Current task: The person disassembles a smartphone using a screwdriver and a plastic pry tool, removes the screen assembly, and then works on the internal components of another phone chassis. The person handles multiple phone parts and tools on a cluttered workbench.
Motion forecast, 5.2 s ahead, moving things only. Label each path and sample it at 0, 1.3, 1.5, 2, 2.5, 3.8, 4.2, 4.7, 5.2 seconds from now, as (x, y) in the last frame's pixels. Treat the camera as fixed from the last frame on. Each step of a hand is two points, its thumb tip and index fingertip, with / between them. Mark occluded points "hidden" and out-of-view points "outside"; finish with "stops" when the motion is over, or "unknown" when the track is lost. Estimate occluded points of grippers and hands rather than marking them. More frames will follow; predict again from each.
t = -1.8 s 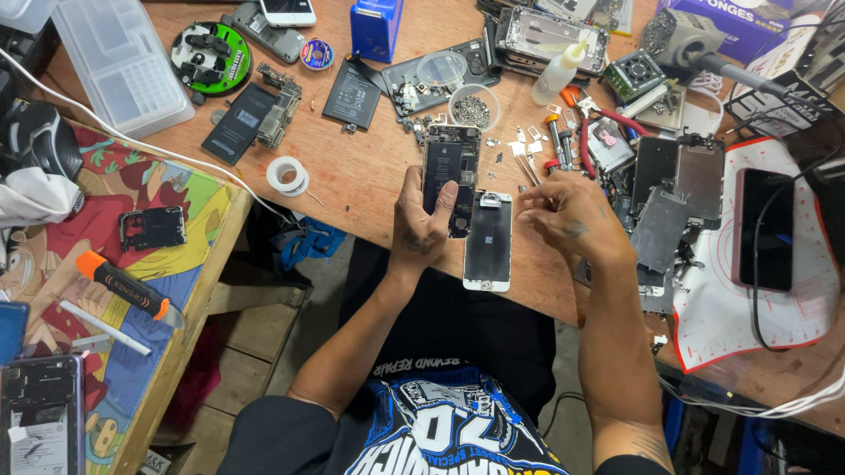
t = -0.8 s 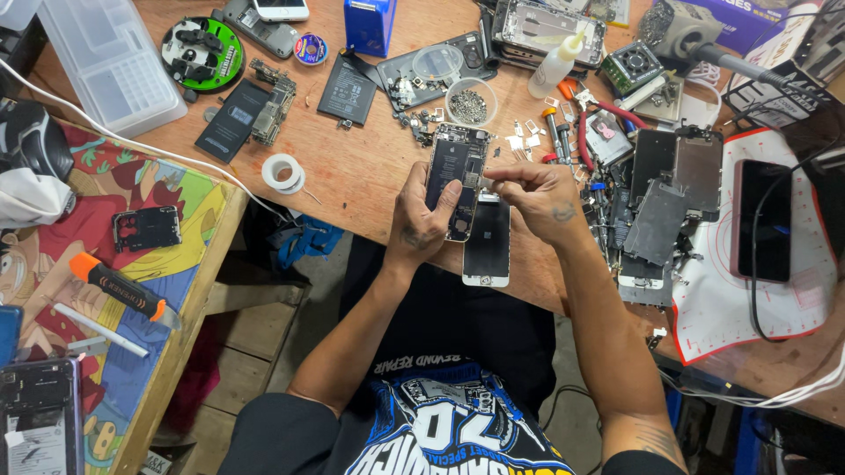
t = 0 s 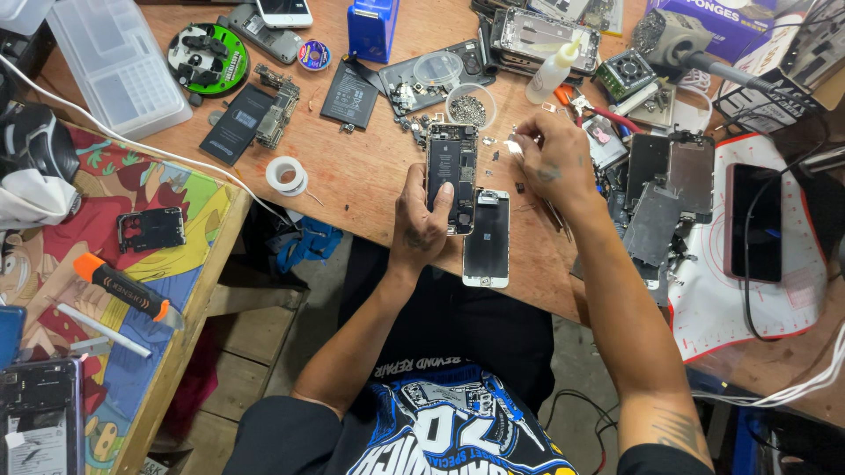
opened smartphone chassis: (450, 179) (425, 165) (422, 164) (427, 167) (443, 172) (456, 179) stops
white-framed phone screen assembly: (486, 239) (507, 224) (508, 226) (623, 203) (657, 187) (664, 190) stops
black phone battery: (442, 175) (415, 165) (413, 164) (418, 165) (435, 170) (448, 176) stops
left hand: (448, 183)/(444, 176) (422, 175)/(423, 169) (420, 175)/(422, 169) (425, 177)/(426, 171) (440, 180)/(439, 171) (449, 186)/(441, 155) (445, 183)/(437, 155) (447, 186)/(438, 155) (453, 186)/(440, 155)
right hand: (520, 139)/(523, 134) (491, 195)/(494, 170) (490, 184)/(494, 177) (650, 134)/(653, 141) (663, 131)/(663, 125) (553, 180)/(564, 164) (546, 174)/(549, 171) (492, 190)/(494, 188) (507, 176)/(507, 174)

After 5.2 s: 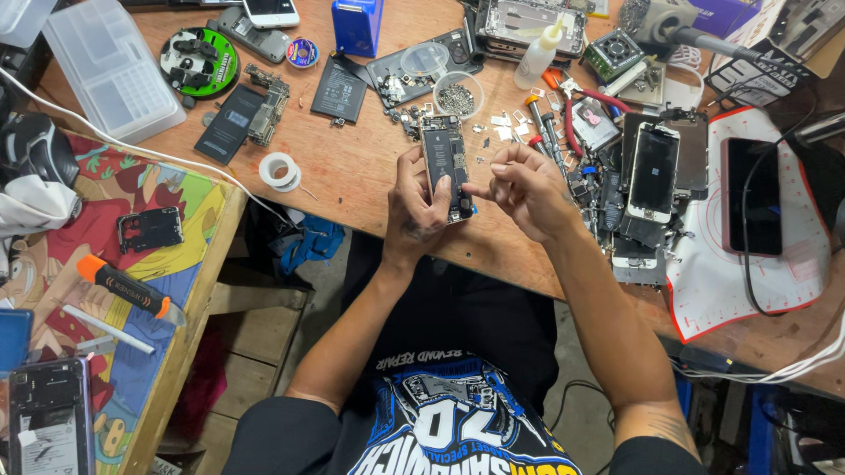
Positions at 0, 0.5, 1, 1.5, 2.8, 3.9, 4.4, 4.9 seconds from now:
opened smartphone chassis: (446, 169) (447, 168) (450, 173) (454, 178) (471, 196) (473, 202) (471, 207) (466, 171)
black phone battery: (438, 166) (439, 167) (442, 170) (446, 174) (464, 189) (467, 194) (464, 202) (472, 163)
left hand: (445, 177)/(431, 148) (445, 179)/(431, 150) (445, 180)/(437, 152) (439, 182)/(439, 154) (447, 177)/(461, 161) (453, 182)/(466, 168) (456, 183)/(476, 178) (447, 185)/(427, 127)
right hand: (499, 166)/(499, 164) (513, 165)/(515, 163) (490, 189)/(492, 186) (489, 182)/(492, 183) (454, 222)/(488, 162) (455, 226)/(495, 170) (489, 173)/(490, 146) (505, 174)/(511, 167)

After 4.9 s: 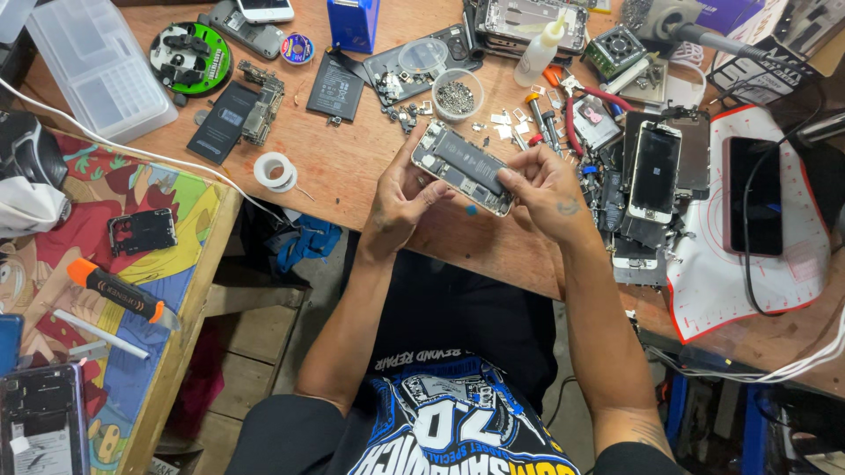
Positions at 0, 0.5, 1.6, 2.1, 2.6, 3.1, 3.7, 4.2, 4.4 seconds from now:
opened smartphone chassis: (463, 169) (463, 184) (460, 179) (460, 180) (460, 183) (454, 181) (424, 186) (244, 298) (197, 334)
black phone battery: (470, 161) (472, 177) (465, 174) (464, 175) (466, 179) (459, 175) (430, 180) (244, 284) (193, 319)
left hand: (445, 184)/(424, 123) (455, 192)/(461, 172) (461, 195)/(464, 185) (461, 198)/(465, 186) (459, 200)/(463, 186) (456, 197)/(461, 186) (430, 202)/(431, 184) (264, 292)/(257, 270) (211, 329)/(202, 309)
right hand: (503, 172)/(510, 165) (475, 202)/(478, 165) (479, 204)/(469, 147) (485, 219)/(469, 148) (477, 205)/(469, 147) (475, 206)/(467, 151) (437, 212)/(427, 158) (259, 314)/(204, 269) (206, 334)/(177, 298)

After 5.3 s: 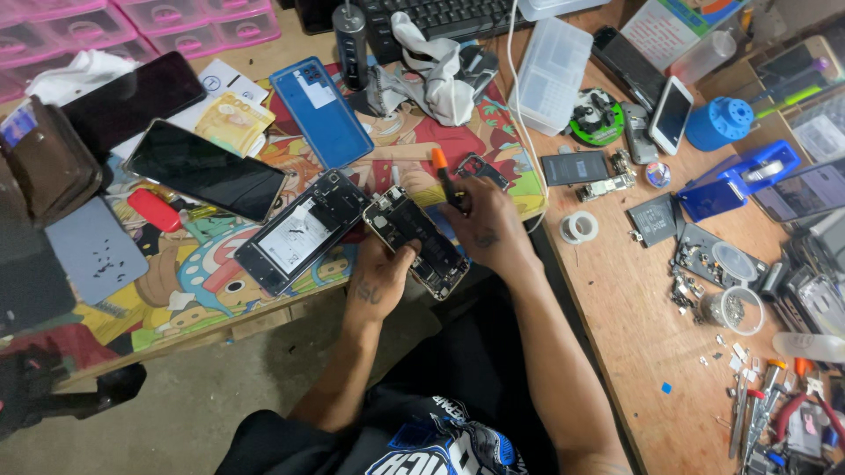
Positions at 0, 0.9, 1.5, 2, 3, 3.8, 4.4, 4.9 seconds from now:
opened smartphone chassis: (416, 243) (704, 300) (734, 323) (742, 339) (740, 342) (740, 342) (742, 344) (740, 348)
orange and black pry tool: (450, 186) (815, 350) (831, 380) (828, 404) (816, 409) (812, 408) outside (829, 406)
black phone battery: (424, 234) (715, 300) (746, 328) (753, 345) (749, 347) (750, 348) (752, 351) (750, 355)
left hand: (415, 243)/(419, 235) (708, 297)/(710, 299) (743, 323)/(739, 318) (752, 340)/(747, 337) (751, 343)/(745, 340) (751, 345)/(746, 340) (748, 346)/(745, 346) (747, 350)/(742, 351)
right hand: (443, 208)/(453, 187) (776, 323)/(783, 323) (797, 348)/(800, 353) (798, 372)/(804, 376) (786, 378)/(799, 381) (783, 378)/(800, 382) (810, 388)/(809, 389) (807, 387)/(787, 380)

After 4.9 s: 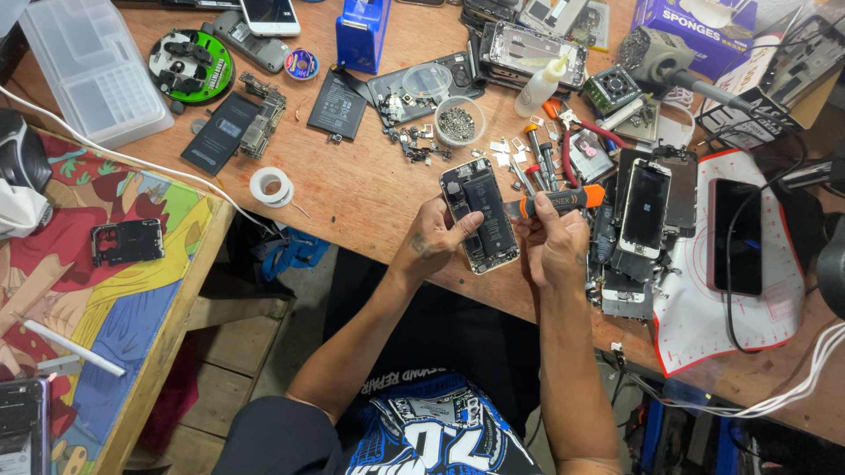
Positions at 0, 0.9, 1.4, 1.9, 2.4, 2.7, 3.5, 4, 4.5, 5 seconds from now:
orange and black pry tool: (561, 201) (555, 201) (563, 201) (559, 202) (574, 209) (541, 203) (604, 214) (598, 213) (584, 228) (588, 231)
left hand: (481, 216)/(485, 213) (481, 214)/(486, 211) (478, 213)/(485, 215) (474, 200)/(487, 203) (475, 203)/(487, 205) (472, 199)/(486, 198) stops
right hand: (542, 196)/(529, 202) (539, 201)/(532, 198) (537, 208)/(534, 200) (530, 202)/(530, 198) (547, 206)/(545, 190) (523, 218)/(543, 183) (597, 235)/(564, 188) (559, 219)/(559, 210) (549, 223)/(549, 218) (566, 217)/(576, 258)

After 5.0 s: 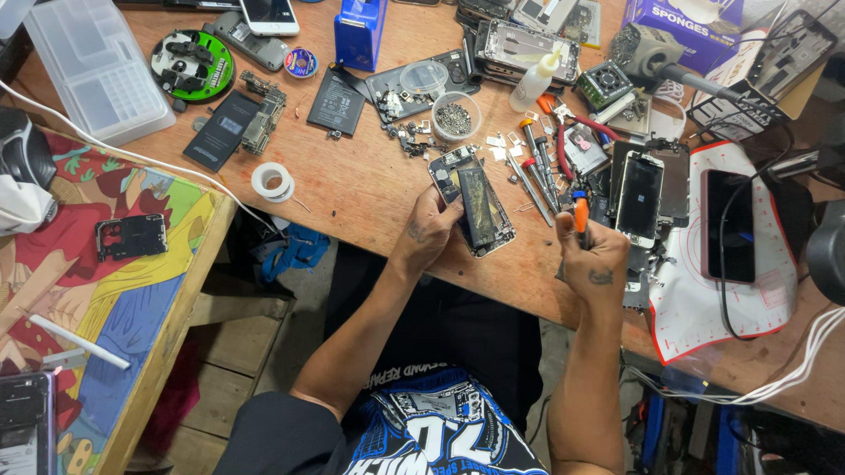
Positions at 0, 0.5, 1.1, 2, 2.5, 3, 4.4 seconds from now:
opened smartphone chassis: (471, 201) (474, 201) (475, 208) (475, 212) (476, 214) (479, 216) (438, 223)
orange and black pry tool: (581, 224) (523, 227) (578, 203) (612, 216) (536, 184) (526, 191) (510, 199)
black phone battery: (477, 205) (482, 207) (565, 203) (595, 222) stops
left hand: (466, 193)/(477, 192) (471, 197)/(479, 193) (486, 209)/(482, 195) (483, 214)/(480, 190) (467, 221)/(478, 185) (470, 211)/(474, 175) (432, 179)/(440, 180)
right hand: (560, 211)/(570, 251) (481, 237)/(513, 215) (564, 209)/(580, 195) (590, 220)/(619, 212) (510, 198)/(511, 189) (495, 210)/(496, 192) (500, 209)/(519, 193)

